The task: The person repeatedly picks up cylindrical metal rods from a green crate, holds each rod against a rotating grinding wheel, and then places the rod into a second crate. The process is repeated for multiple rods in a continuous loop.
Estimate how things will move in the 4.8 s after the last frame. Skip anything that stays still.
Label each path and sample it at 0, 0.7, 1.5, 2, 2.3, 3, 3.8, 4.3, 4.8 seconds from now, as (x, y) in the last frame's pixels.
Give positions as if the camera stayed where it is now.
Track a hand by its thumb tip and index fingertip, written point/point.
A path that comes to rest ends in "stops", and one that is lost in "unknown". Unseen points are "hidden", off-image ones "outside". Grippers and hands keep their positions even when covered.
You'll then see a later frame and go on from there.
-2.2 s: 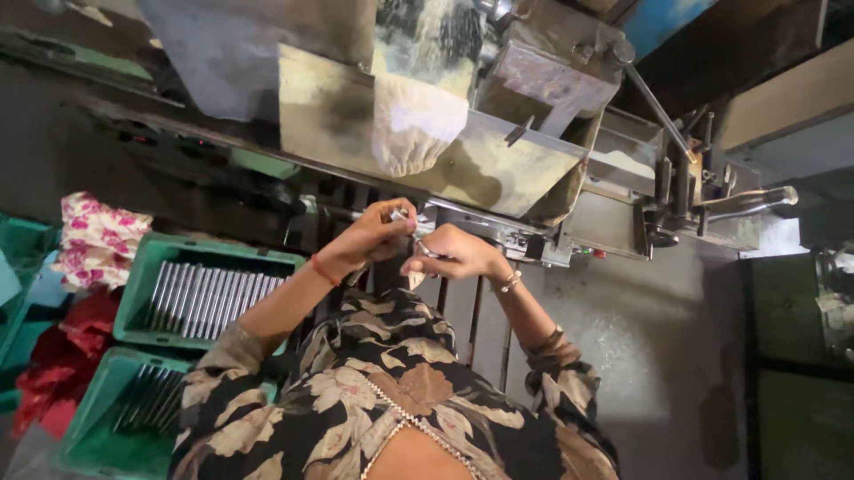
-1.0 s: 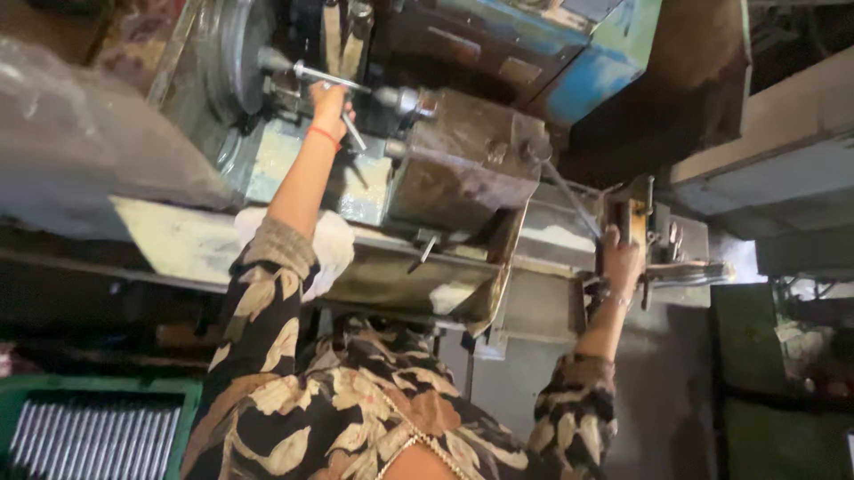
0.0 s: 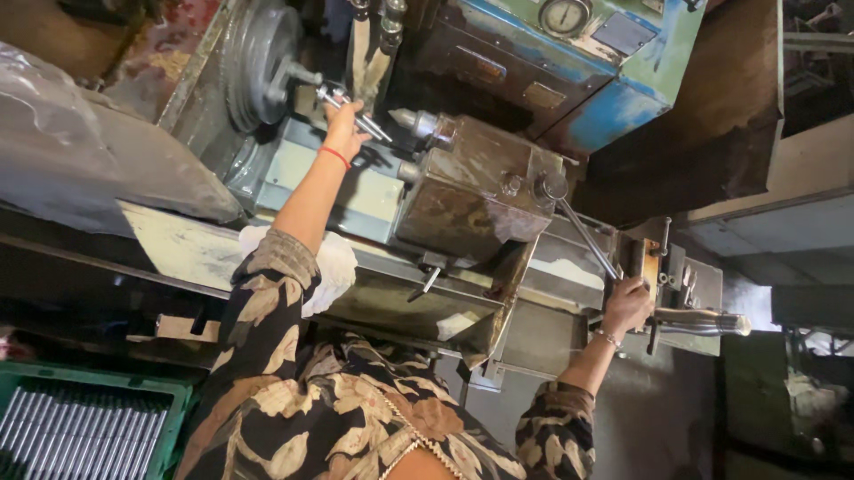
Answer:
steel rod: (360, 117) (340, 105) (304, 142) (116, 370) (21, 459) outside outside outside hidden
metal ring clamp with screw: (327, 95) (314, 94) (283, 110) (283, 110) (283, 110) hidden hidden hidden hidden
metal ring clamp with screw: (338, 96) (321, 89) (271, 104) (127, 350) (29, 441) outside outside outside outside
long steel tailstock lever: (587, 240) (582, 244) (581, 269) stops
left hand: (367, 91)/(344, 80) (353, 83)/(318, 72) (318, 115)/(315, 128) (154, 347)/(133, 354) (54, 430)/(38, 436) outside outside outside outside
right hand: (641, 270)/(632, 282) (628, 277)/(619, 288) (492, 382)/(483, 384) (421, 387)/(408, 379) (134, 419)/(137, 427) outside outside outside outside/(189, 477)

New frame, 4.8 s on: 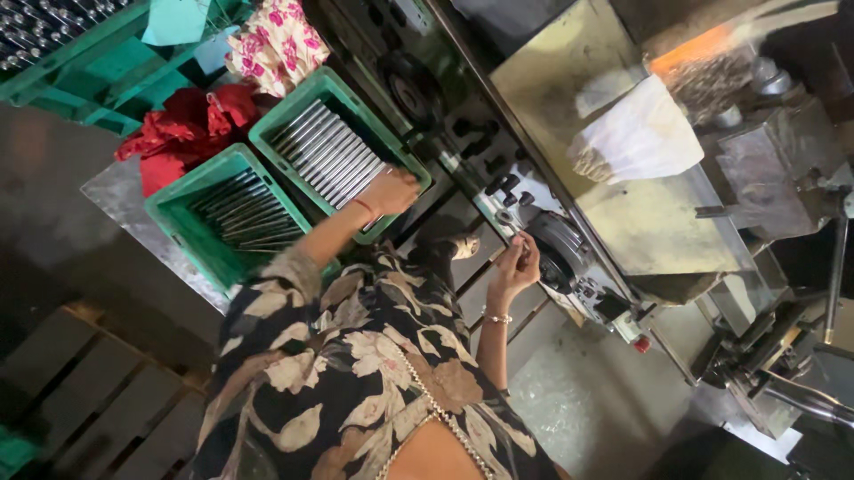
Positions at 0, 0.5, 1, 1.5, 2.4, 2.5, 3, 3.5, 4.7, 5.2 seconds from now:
steel rod: hidden hidden hidden (272, 241) (399, 217) (427, 220) (472, 269) (475, 278) (531, 304) (537, 270)
metal ring clamp with screw: (510, 227) (489, 227) (499, 233) (480, 214) (449, 213) (457, 214) (494, 255) (509, 258) (565, 311) (581, 261)
left hand: (419, 198)/(417, 190) (406, 180)/(391, 177) (360, 113)/(353, 104) (278, 239)/(272, 220) (416, 210)/(415, 194) (439, 225)/(446, 192) (500, 279)/(505, 254) (530, 271)/(519, 263) (573, 316)/(566, 304) (591, 269)/(581, 264)
right hand: (517, 240)/(519, 233) (498, 241)/(499, 235) (507, 248)/(507, 243) (493, 227)/(493, 222) (469, 232)/(466, 222) (476, 235)/(473, 224) (521, 273)/(507, 270) (527, 284)/(521, 280) (559, 365)/(548, 358) (579, 303)/(573, 312)

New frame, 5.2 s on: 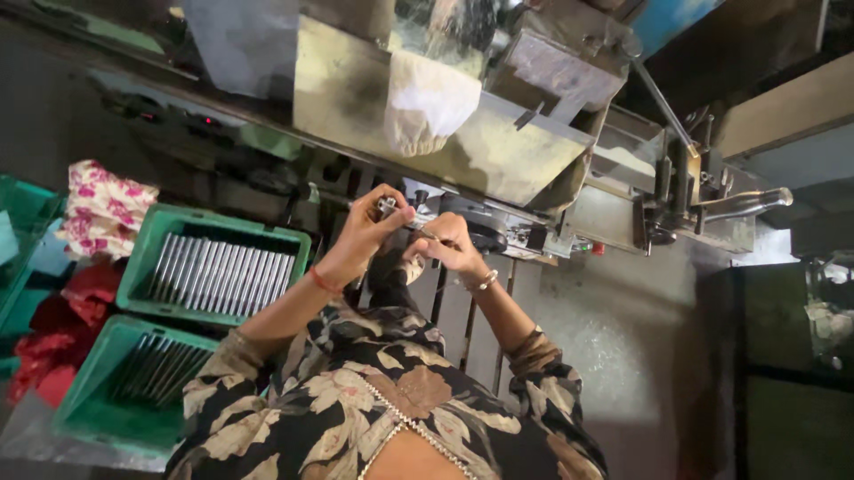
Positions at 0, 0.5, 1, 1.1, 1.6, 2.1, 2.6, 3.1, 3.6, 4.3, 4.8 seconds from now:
steel rod: hidden hidden hidden hidden outside outside outside outside outside outside (341, 147)
steel rod: (370, 243) (432, 128) (472, 10) (474, 11) (461, 24) (465, 11) outside outside outside outside outside
metal ring clamp with screw: hidden hidden hidden hidden outside outside outside outside outside outside (352, 128)
metal ring clamp with screw: (398, 213) (458, 75) outside outside outside outside outside outside outside outside outside
long steel tailstock lever: (662, 104) (662, 104) (664, 84) (664, 83) (661, 91) (659, 94) (662, 85) (664, 83) (661, 92) (666, 97) (666, 97)
left hand: (408, 213)/(402, 215) (479, 57)/(471, 65) outside outside outside outside outside outside outside outside (366, 132)/(351, 132)
right hand: (417, 245)/(424, 256) (565, 132)/(563, 128) (702, 97)/(705, 118) (706, 90)/(696, 112) (710, 100)/(697, 125) (703, 109)/(693, 130) (715, 99)/(697, 117) (717, 95)/(701, 116) (695, 123)/(685, 140) (578, 225)/(566, 231) (522, 200)/(513, 195)

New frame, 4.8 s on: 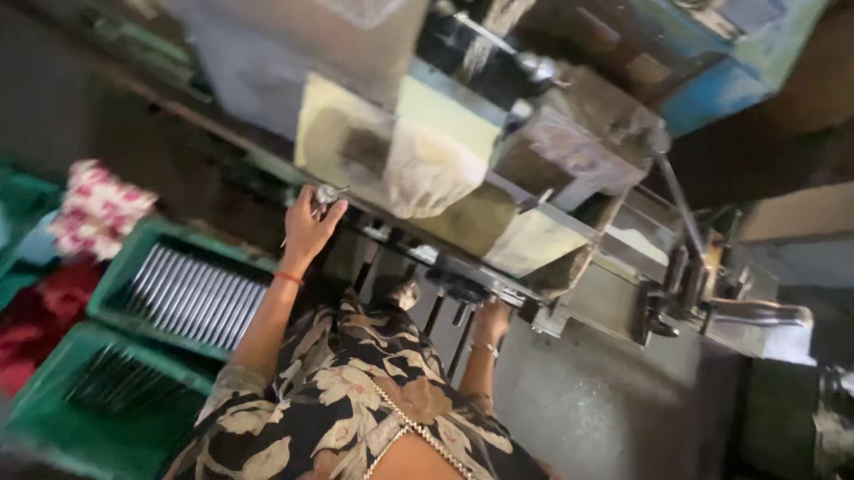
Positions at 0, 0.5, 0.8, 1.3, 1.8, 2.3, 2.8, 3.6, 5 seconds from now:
steel rod: (312, 213) (189, 283) (166, 306) (143, 326) (120, 319) (115, 314) hidden hidden hidden
steel rod: hidden hidden hidden hidden hidden hidden (165, 421) (163, 369) (209, 364)
metal ring clamp with screw: (328, 195) (200, 273) (177, 293) (158, 310) (135, 305) (218, 251) (326, 293) (263, 311) (230, 343)
left hand: (341, 203)/(327, 198) (201, 250)/(206, 276) (183, 270)/(180, 298) (164, 294)/(159, 315) (124, 276)/(131, 306) (131, 297)/(119, 281) (181, 417)/(179, 420) (171, 351)/(168, 354) (245, 343)/(236, 340)
right hand: (505, 289)/(497, 282) (236, 256)/(233, 275) (207, 274)/(205, 292) (194, 283)/(192, 293) (139, 296)/(143, 287) (242, 250)/(242, 241) (342, 294)/(342, 287) (284, 315)/(285, 307) (256, 360)/(271, 345)

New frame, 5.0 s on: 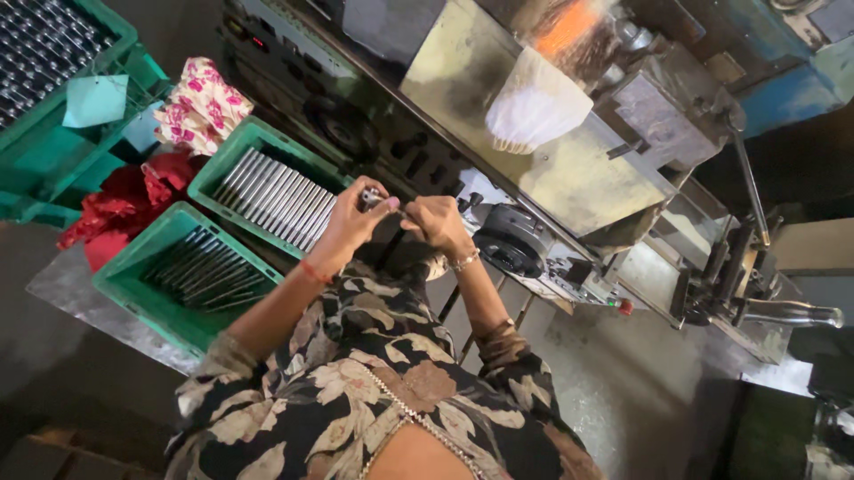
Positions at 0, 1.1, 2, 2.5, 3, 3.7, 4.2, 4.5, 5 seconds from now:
steel rod: (360, 216) (378, 243) (336, 159) (550, 81) (599, 45) (587, 46) (588, 45) (587, 45) (597, 30)
metal ring clamp with screw: (380, 201) (415, 214) (348, 151) (611, 23) outside outside outside outside outside
long steel tailstock lever: (750, 187) (750, 187) (750, 187) (763, 160) (754, 169) stops
left hand: (395, 202)/(385, 201) (422, 208)/(412, 211) (362, 161)/(347, 150) (615, 23)/(609, 23) outside outside outside outside outside
right hand: (397, 223)/(412, 212) (426, 241)/(423, 254) (517, 226)/(526, 240) (789, 181)/(770, 196) (799, 190)/(776, 209) (797, 203)/(775, 220) (798, 201)/(777, 218) (796, 202)/(773, 219) (791, 204)/(769, 222)

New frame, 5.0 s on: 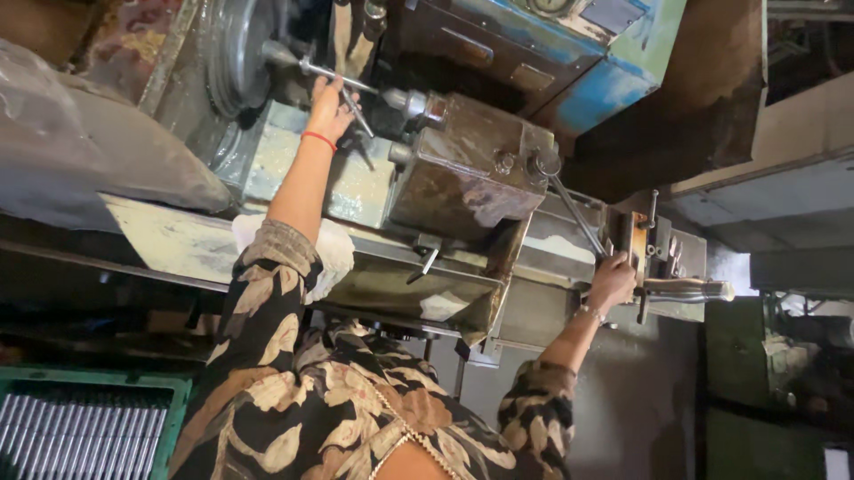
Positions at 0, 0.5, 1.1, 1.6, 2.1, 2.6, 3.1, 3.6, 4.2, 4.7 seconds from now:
steel rod: (340, 77) (350, 92) (344, 84) (336, 77) (325, 88) (128, 318) (2, 466) outside outside outside
steel rod: (356, 113) (360, 120) (333, 87) (334, 83) (343, 80) (343, 80) (343, 80) hidden hidden hidden
metal ring clamp with screw: (331, 85) (337, 84) (302, 72) (290, 74) (276, 79) (261, 85) (261, 85) hidden hidden hidden
metal ring clamp with screw: (306, 64) (322, 65) (316, 66) (306, 63) (291, 43) (141, 296) (25, 440) outside outside (86, 409)
left hand: (346, 55)/(341, 50) (360, 58)/(349, 56) (345, 54)/(315, 43) (332, 47)/(301, 40) (325, 53)/(317, 70) (150, 291)/(155, 307) (24, 425)/(21, 446) outside outside outside
right hand: (627, 245)/(616, 262) (630, 238)/(617, 253) (637, 236)/(626, 249) (616, 248)/(619, 254) (502, 356)/(493, 349) (464, 353)/(453, 356) (76, 416)/(83, 432) (19, 462)/(25, 470) outside (120, 412)/(121, 398)

